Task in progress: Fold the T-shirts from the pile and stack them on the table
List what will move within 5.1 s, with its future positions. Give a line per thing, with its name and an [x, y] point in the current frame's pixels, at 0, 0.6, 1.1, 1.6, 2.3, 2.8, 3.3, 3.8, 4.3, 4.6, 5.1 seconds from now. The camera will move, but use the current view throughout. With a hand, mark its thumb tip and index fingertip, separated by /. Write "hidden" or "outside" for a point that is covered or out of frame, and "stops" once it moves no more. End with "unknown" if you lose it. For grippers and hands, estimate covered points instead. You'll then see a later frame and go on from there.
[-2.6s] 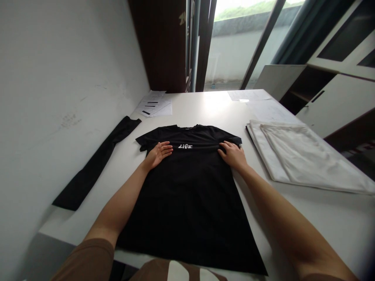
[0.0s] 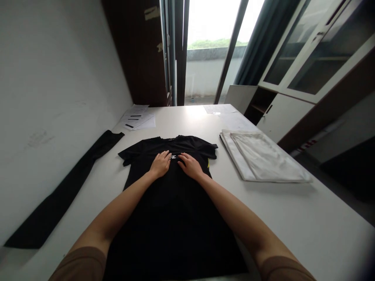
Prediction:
black printed T-shirt: [171, 194] [171, 194] [172, 193] [172, 191] [173, 190] [174, 184] [173, 173] [172, 172] [172, 174] [170, 178] [171, 182]
left hand: [170, 160]/[173, 153] [172, 160]/[174, 152] [168, 151]/[170, 145] [157, 151]/[155, 145] [158, 150]/[152, 144] [160, 146]/[154, 140] [159, 140]/[155, 135] [157, 138]/[156, 136] [209, 216]/[220, 202] [217, 228]/[223, 219] [217, 236]/[218, 233]
right hand: [179, 161]/[179, 155] [175, 167]/[173, 159] [173, 167]/[173, 158] [186, 152]/[188, 145] [187, 147]/[190, 142] [186, 143]/[190, 138] [197, 140]/[197, 137] [209, 137]/[215, 134] [211, 137]/[213, 136] stops

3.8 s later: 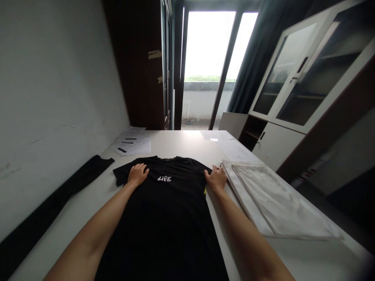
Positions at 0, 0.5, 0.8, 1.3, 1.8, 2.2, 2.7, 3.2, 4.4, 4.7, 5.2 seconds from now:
black printed T-shirt: [164, 214] [163, 221] [160, 228] [161, 238] [162, 237] [161, 240] [161, 239] [161, 240] [162, 239] [162, 240] [165, 237]
left hand: [149, 168]/[148, 165] outside outside outside outside outside outside outside outside outside outside
right hand: [208, 170]/[214, 166] [210, 170]/[211, 168] [209, 169]/[212, 165] [212, 169]/[211, 166] [214, 170]/[214, 167] [213, 171]/[210, 168] [213, 175]/[218, 171] [215, 175]/[211, 167] [216, 173]/[220, 166] [212, 173]/[212, 166] [211, 175]/[212, 166]

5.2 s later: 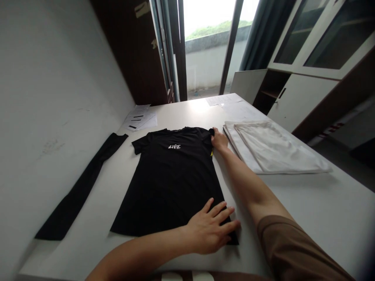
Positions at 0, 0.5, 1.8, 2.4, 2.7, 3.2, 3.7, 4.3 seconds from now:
left hand: [233, 242]/[241, 225] [176, 175]/[177, 163] [195, 181]/[197, 167] [221, 253]/[232, 220] [214, 214]/[223, 192] [222, 220]/[229, 194] [194, 170]/[193, 157] [179, 222]/[188, 200]
right hand: [212, 136]/[214, 129] [189, 144]/[187, 138] [195, 145]/[192, 140] [196, 144]/[192, 140] [196, 144]/[192, 140] [196, 145]/[192, 140] [195, 145]/[192, 141] [188, 149]/[186, 142]

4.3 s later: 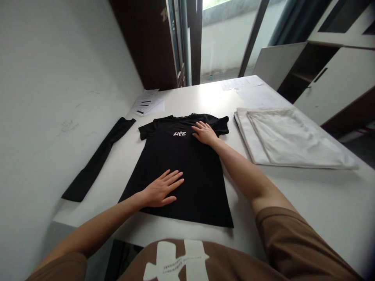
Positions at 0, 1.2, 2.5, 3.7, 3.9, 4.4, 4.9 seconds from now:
left hand: [176, 199]/[186, 181] [164, 136]/[159, 131] [163, 125]/[160, 120] [164, 152]/[165, 143] [154, 155]/[153, 147] [154, 170]/[156, 157] [171, 137]/[169, 131]
right hand: [193, 135]/[192, 128] [188, 139]/[188, 131] [201, 123]/[205, 117] [198, 146]/[199, 137] [203, 143]/[205, 135] [205, 136]/[207, 135] [191, 132]/[193, 125]

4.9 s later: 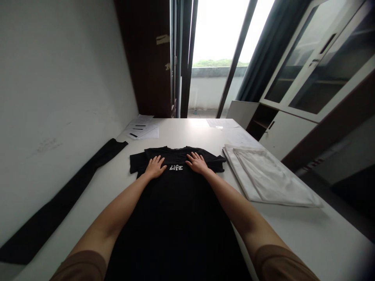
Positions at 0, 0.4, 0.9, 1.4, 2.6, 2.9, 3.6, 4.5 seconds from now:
black printed T-shirt: [177, 202] [176, 202] [176, 199] [173, 202] [161, 204] [157, 202] [159, 201] [160, 204]
left hand: [166, 165]/[164, 158] [170, 160]/[166, 153] [171, 155]/[168, 149] [216, 262]/[226, 252] [185, 257]/[181, 257] [175, 267]/[177, 258] [174, 267]/[177, 260] [124, 200]/[121, 200]
right hand: [186, 162]/[188, 155] [185, 156]/[187, 150] [209, 158]/[212, 155] [211, 156]/[218, 151] [178, 146]/[180, 141] [168, 153]/[170, 147] [179, 153]/[183, 148] [165, 156]/[173, 150]

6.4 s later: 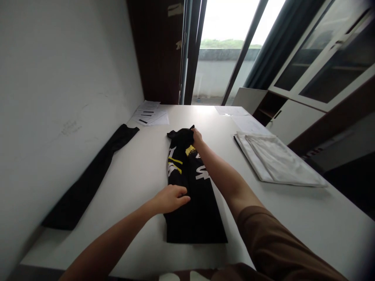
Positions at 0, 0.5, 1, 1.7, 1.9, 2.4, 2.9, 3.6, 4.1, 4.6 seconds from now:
left hand: [189, 199]/[180, 202] [201, 214]/[200, 213] [201, 214]/[201, 210] [203, 212]/[200, 209] [204, 213]/[201, 209] [202, 209]/[202, 200] [203, 209]/[204, 195] [202, 212]/[206, 200] unknown
right hand: [191, 128]/[190, 132] [201, 136]/[202, 135] [182, 133]/[182, 130] [176, 131]/[173, 127] [178, 129]/[174, 128] [181, 131]/[179, 126] [199, 141]/[200, 135] [193, 136]/[192, 132] [188, 135]/[187, 135] [186, 147]/[185, 140]

